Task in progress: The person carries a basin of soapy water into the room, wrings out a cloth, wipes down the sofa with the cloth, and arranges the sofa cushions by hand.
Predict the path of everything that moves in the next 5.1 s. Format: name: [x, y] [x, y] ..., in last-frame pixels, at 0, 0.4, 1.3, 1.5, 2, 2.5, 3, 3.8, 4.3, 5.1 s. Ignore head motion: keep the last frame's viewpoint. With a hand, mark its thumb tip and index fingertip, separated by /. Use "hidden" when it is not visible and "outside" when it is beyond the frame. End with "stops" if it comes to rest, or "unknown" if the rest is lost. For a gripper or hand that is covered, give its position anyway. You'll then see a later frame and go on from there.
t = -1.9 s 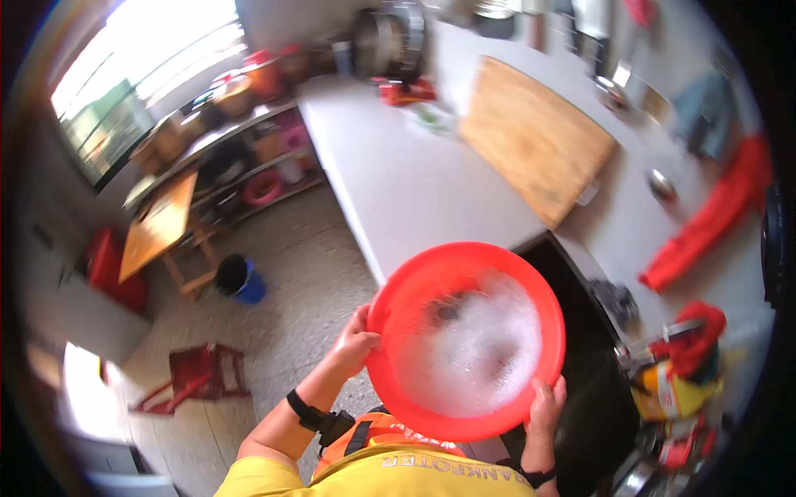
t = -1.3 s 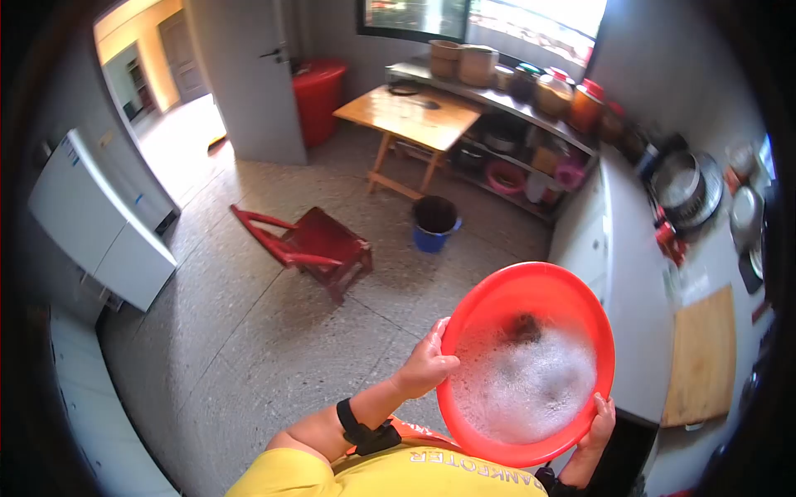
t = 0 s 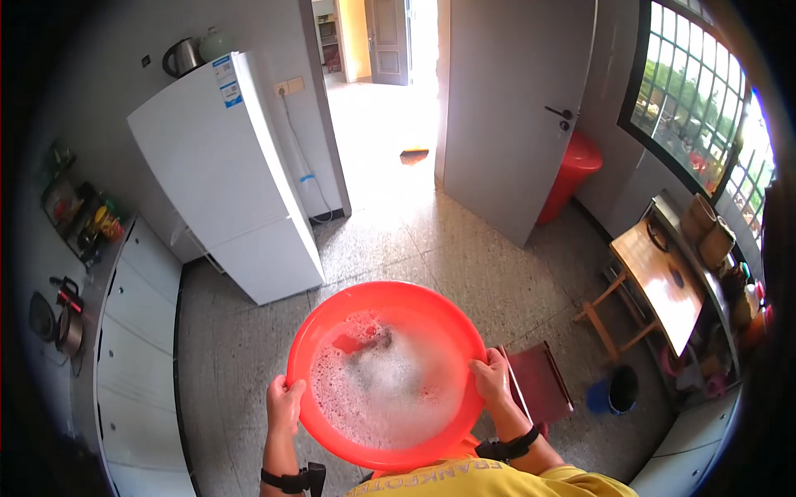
red plastic basin: [387, 375] [367, 225] [391, 104] [389, 95] [376, 80] [362, 70] [352, 63] [344, 55] [340, 53] [332, 50]
grey-blue cloth: [377, 342] [360, 202] [386, 98] [384, 90] [372, 77] [357, 68] [348, 62] [341, 55] [337, 52] [329, 50]
left hand: [302, 382]/[300, 384] [303, 242]/[299, 238] [364, 110]/[362, 111] [365, 100]/[363, 102] [359, 82]/[356, 84] [349, 71]/[346, 73] [340, 65]/[338, 66] [334, 56]/[333, 57] [332, 54]/[330, 56] [324, 52]/[323, 53]
right hand: [471, 361]/[473, 358] [426, 214]/[427, 213] [418, 98]/[420, 98] [414, 90]/[416, 89] [397, 77]/[398, 77] [378, 67]/[379, 67] [365, 60]/[367, 60] [355, 54]/[357, 55] [349, 51]/[351, 52] [339, 48]/[340, 49]

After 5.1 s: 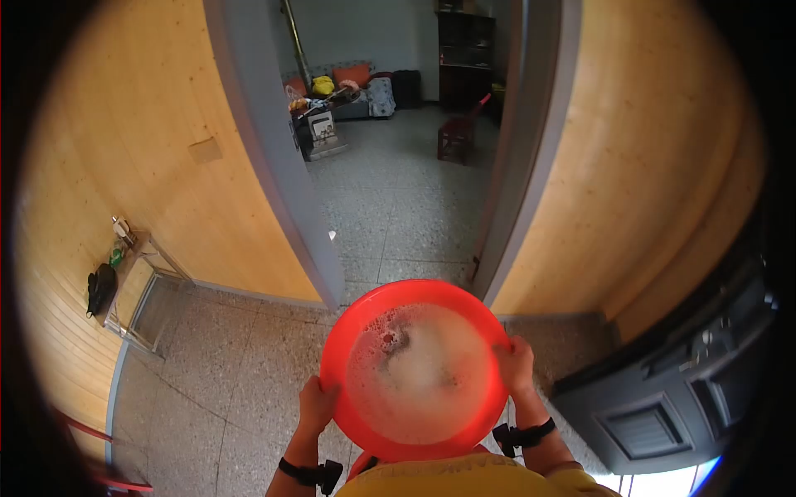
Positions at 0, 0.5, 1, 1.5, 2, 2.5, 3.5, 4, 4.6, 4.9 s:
red plastic basin: [415, 370] [395, 205] [367, 142] [332, 124] [299, 126] [271, 134] [277, 153] [288, 162] stops
grey-blue cloth: [394, 342] [379, 185] [357, 130] [324, 117] [292, 119] [265, 129] [272, 151] [283, 161] stops
left hand: [336, 384]/[325, 388] [347, 205]/[340, 212] [338, 147]/[333, 153] [310, 129]/[308, 132] [283, 132]/[281, 134] [256, 138]/[254, 140] [265, 157]/[264, 158] [276, 165]/[275, 166] [277, 161]/[277, 161] [279, 157]/[283, 161]
right hand: [498, 346]/[504, 352] [446, 185]/[451, 191] [394, 123]/[399, 125] [353, 109]/[357, 110] [313, 110]/[316, 112] [283, 121]/[286, 123] [288, 142]/[292, 145] [299, 152]/[303, 154] [283, 164]/[284, 164] [281, 150]/[281, 152]

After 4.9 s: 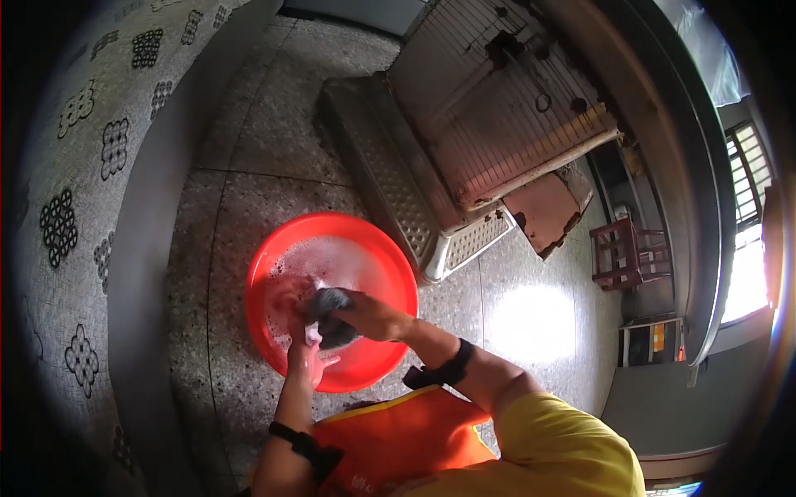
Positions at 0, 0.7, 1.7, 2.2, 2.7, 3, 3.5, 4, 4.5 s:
grey-blue cloth: [330, 317] [341, 308] [369, 314] [368, 311] [364, 324] [356, 327] [354, 324] [354, 313] [356, 324]
left hand: [299, 319]/[310, 313] [331, 320]/[313, 302] [382, 329]/[365, 299] [364, 297]/[354, 288] [360, 300]/[352, 296] [358, 299]/[348, 289] [344, 297]/[341, 300] [346, 287]/[334, 280] [353, 292]/[357, 279]
right hand: [331, 307]/[322, 308] [338, 306]/[341, 297] [373, 280]/[352, 294] [375, 282]/[350, 294] [365, 323]/[343, 315] [347, 347]/[340, 328] [338, 340]/[338, 319] [342, 327]/[344, 302] [351, 343]/[344, 342]

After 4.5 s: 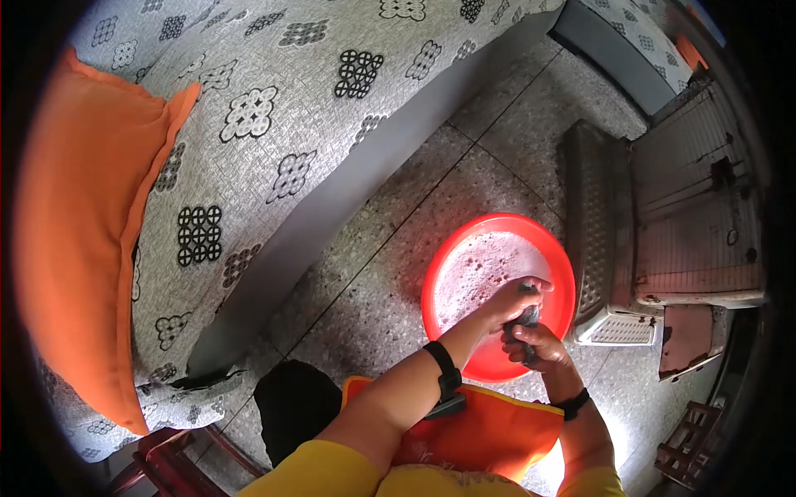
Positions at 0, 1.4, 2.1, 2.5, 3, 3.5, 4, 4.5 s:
grey-blue cloth: [526, 321] [531, 290] [521, 278] [448, 286] [403, 143] [384, 162] [321, 214] [312, 227]
left hand: [542, 295]/[548, 289] [550, 274]/[553, 301] [531, 272]/[527, 244] [406, 256]/[413, 246] [230, 214]/[236, 203] [240, 188]/[251, 175] [239, 194]/[246, 180] [333, 271]/[345, 255]
right hand: [514, 331]/[506, 328] [568, 273]/[551, 280] [552, 237]/[526, 233] [457, 303]/[418, 272] [393, 150]/[402, 148] [421, 146]/[423, 149] [314, 235]/[339, 201] [306, 242]/[328, 215]

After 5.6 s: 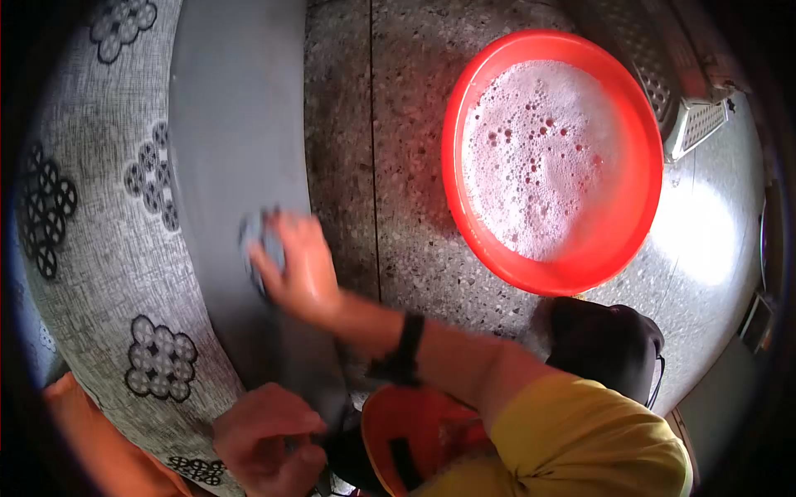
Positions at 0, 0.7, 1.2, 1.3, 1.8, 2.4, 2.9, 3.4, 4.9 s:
grey-blue cloth: [262, 248] [282, 121] [294, 168] [296, 150] [295, 196] [335, 327] [290, 212] [266, 431] [323, 407]
left hand: [321, 448]/[309, 421] [340, 461]/[321, 426] [341, 453]/[320, 414] [365, 450]/[338, 411] [335, 408]/[327, 389] [330, 373]/[327, 363] [389, 494]/[386, 488] [325, 453]/[314, 446] outside
right hand: [256, 247]/[270, 222] [281, 90]/[297, 99] [291, 146]/[309, 141] [295, 131]/[313, 131] [292, 168]/[304, 163] [332, 330]/[325, 297] [289, 209]/[296, 221] [271, 444]/[277, 442] [322, 415]/[308, 404]

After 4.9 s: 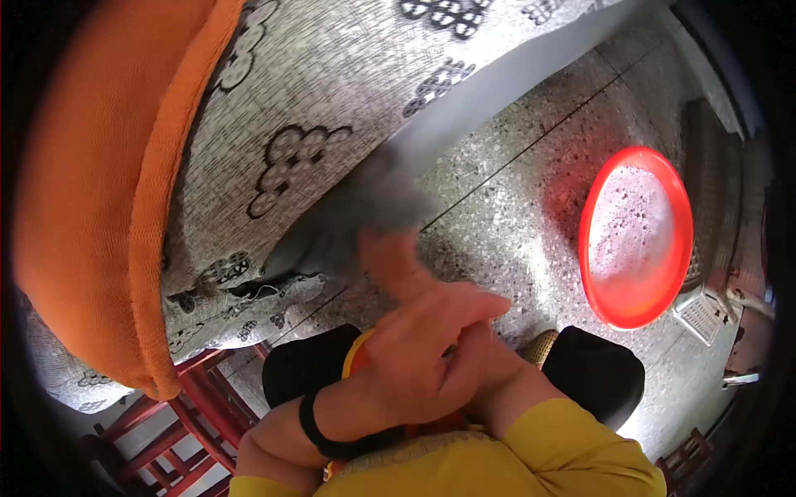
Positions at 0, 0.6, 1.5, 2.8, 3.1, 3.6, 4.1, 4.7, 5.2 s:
grey-blue cloth: [377, 209] [383, 178] [365, 209] [551, 78] [505, 116] [427, 185] [451, 150] [432, 160] [450, 154]
left hand: [467, 315]/[495, 301] [458, 341]/[479, 332] [465, 314]/[486, 312] [448, 236]/[457, 229] [466, 229]/[473, 223] [465, 232]/[472, 224] [418, 229]/[426, 218] [458, 213]/[461, 205] [468, 210]/[473, 206]
right hand: [358, 216]/[368, 190] [374, 171]/[379, 161] [359, 201]/[364, 207] [558, 70]/[553, 79] [366, 227]/[384, 206] [442, 149]/[449, 154] [456, 139]/[449, 148] [443, 143]/[436, 153] [440, 151]/[450, 154]

